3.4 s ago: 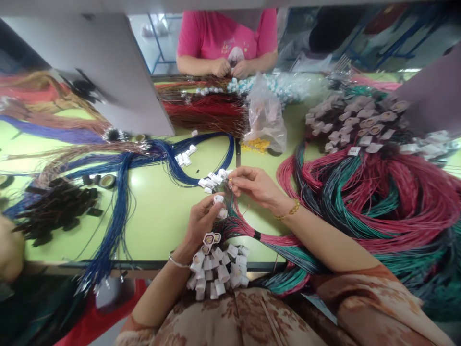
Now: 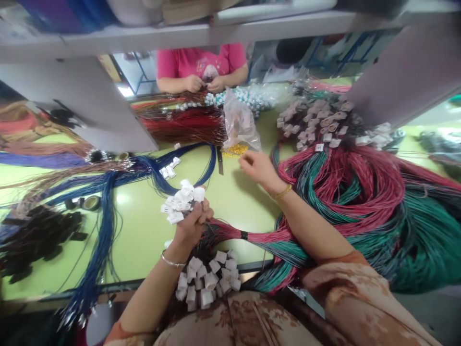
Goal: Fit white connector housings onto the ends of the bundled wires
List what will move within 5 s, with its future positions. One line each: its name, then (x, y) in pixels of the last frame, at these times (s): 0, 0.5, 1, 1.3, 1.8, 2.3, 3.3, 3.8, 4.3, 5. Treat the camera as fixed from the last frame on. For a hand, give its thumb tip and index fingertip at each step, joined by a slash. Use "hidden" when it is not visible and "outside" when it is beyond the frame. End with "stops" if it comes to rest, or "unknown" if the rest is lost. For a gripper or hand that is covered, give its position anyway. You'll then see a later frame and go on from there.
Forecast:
left hand: (202, 200)/(206, 196) (205, 201)/(208, 191) (202, 199)/(204, 195) (201, 198)/(204, 196) (203, 200)/(203, 200) (203, 199)/(206, 205) (205, 198)/(207, 200) (205, 198)/(201, 203) (202, 201)/(197, 195) (189, 200)/(201, 196)
right hand: (241, 167)/(238, 171) (246, 158)/(245, 159) (217, 178)/(218, 177) (213, 183)/(215, 182) (210, 190)/(211, 185) (211, 192)/(206, 197) (216, 196)/(217, 196) (208, 201)/(204, 201) (242, 160)/(238, 160) (244, 165)/(242, 168)

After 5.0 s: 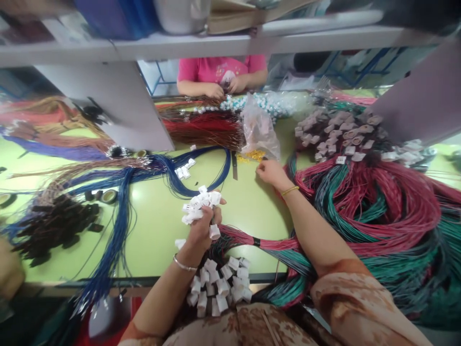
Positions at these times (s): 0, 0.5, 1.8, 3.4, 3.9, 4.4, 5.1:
flat dark metal blade: (235, 166) (235, 166) (235, 166) (234, 166) (227, 180) stops
left hand: (209, 202)/(218, 199) (225, 205)/(219, 205) (218, 200)/(215, 210) (223, 210)/(220, 197) unknown
right hand: (259, 171)/(257, 173) (223, 189)/(223, 188) (224, 195)/(227, 193) (243, 165)/(234, 158) (247, 181)/(237, 171) (258, 168)/(255, 169) (249, 165)/(249, 166)

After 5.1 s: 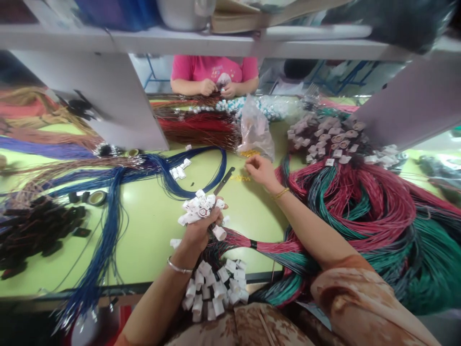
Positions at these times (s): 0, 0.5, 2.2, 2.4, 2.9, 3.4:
right hand: (245, 166)/(245, 166) (232, 189)/(231, 186) (254, 161)/(252, 164) (251, 162)/(250, 164) (247, 161)/(247, 161) (236, 171)/(240, 172)

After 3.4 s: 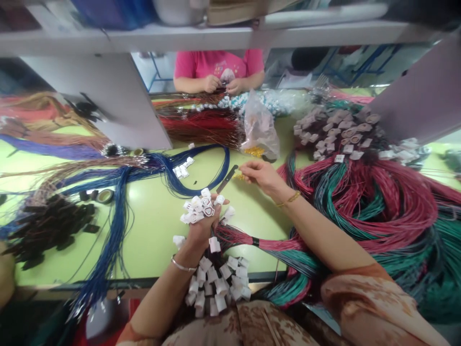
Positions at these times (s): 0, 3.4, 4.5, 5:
right hand: (238, 168)/(242, 170) (229, 191)/(225, 188) (227, 199)/(232, 194) (226, 204)/(219, 202)

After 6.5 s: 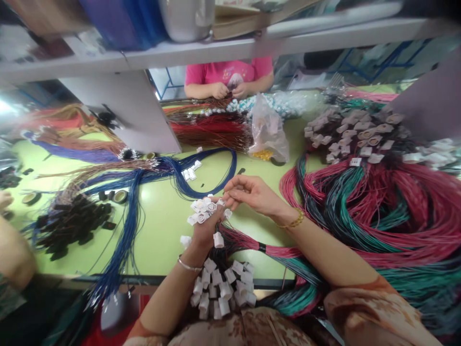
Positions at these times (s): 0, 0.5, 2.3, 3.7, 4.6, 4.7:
left hand: (225, 204)/(221, 203) (225, 204)/(219, 213) (222, 204)/(218, 203) (218, 201)/(217, 207) (223, 204)/(219, 198) (225, 204)/(220, 198)
right hand: (225, 195)/(225, 194) (226, 199)/(221, 204) (239, 171)/(241, 172) (218, 220)/(209, 210) (253, 178)/(256, 176) (248, 178)/(251, 175)

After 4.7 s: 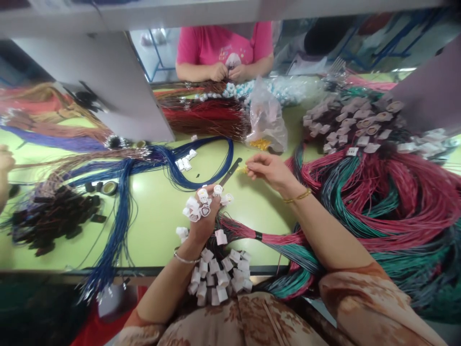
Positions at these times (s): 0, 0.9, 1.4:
right hand: (246, 167)/(248, 165) (233, 190)/(224, 195) (228, 197)/(220, 197)

